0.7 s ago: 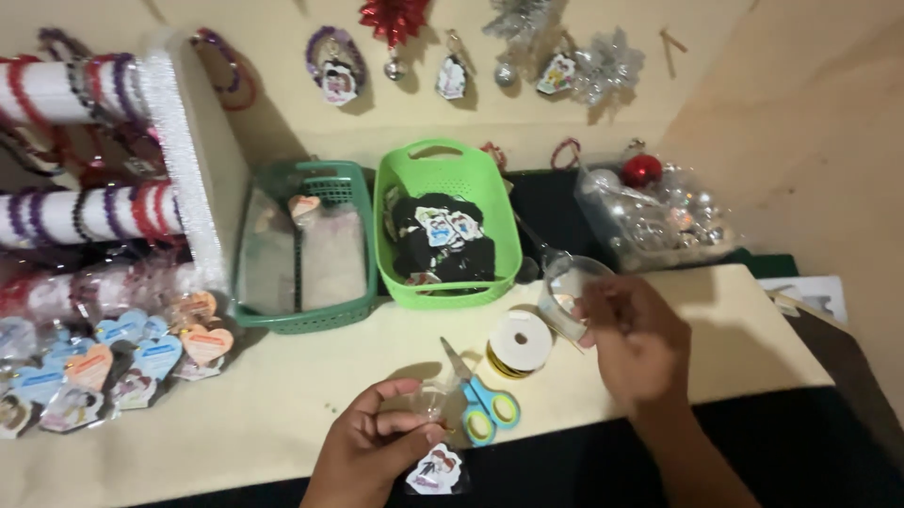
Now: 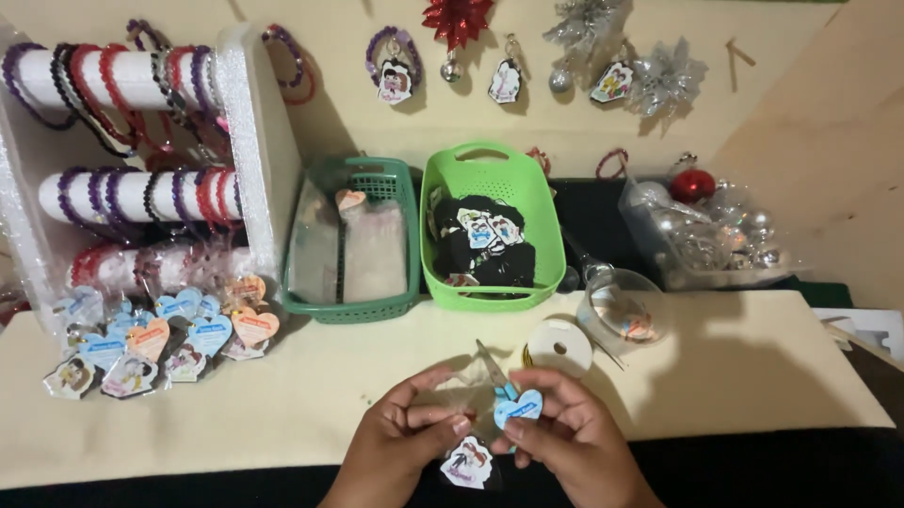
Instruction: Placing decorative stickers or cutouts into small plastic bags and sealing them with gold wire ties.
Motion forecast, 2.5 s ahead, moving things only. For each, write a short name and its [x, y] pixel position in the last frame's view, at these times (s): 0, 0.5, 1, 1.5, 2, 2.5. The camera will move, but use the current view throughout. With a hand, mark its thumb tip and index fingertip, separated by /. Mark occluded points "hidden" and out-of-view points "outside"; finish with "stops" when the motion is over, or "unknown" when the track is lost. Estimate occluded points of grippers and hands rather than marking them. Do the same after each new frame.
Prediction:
clear plastic bag with couple cutout and gold tie: [468, 454] [468, 461] [469, 460] [471, 463] [472, 473] [473, 475]
blue heart-shaped tag: [517, 408] [503, 424] [503, 420] [497, 422] [499, 429] [501, 428]
left hand: [459, 428]/[452, 373] [462, 432]/[453, 378] [463, 431]/[457, 381] [465, 433]/[463, 390] [467, 440]/[467, 415] [470, 448]/[471, 430]
right hand: [518, 428]/[512, 382] [504, 438]/[492, 406] [501, 433]/[489, 403] [497, 432]/[485, 403] [499, 443]/[486, 414] [498, 446]/[491, 419]

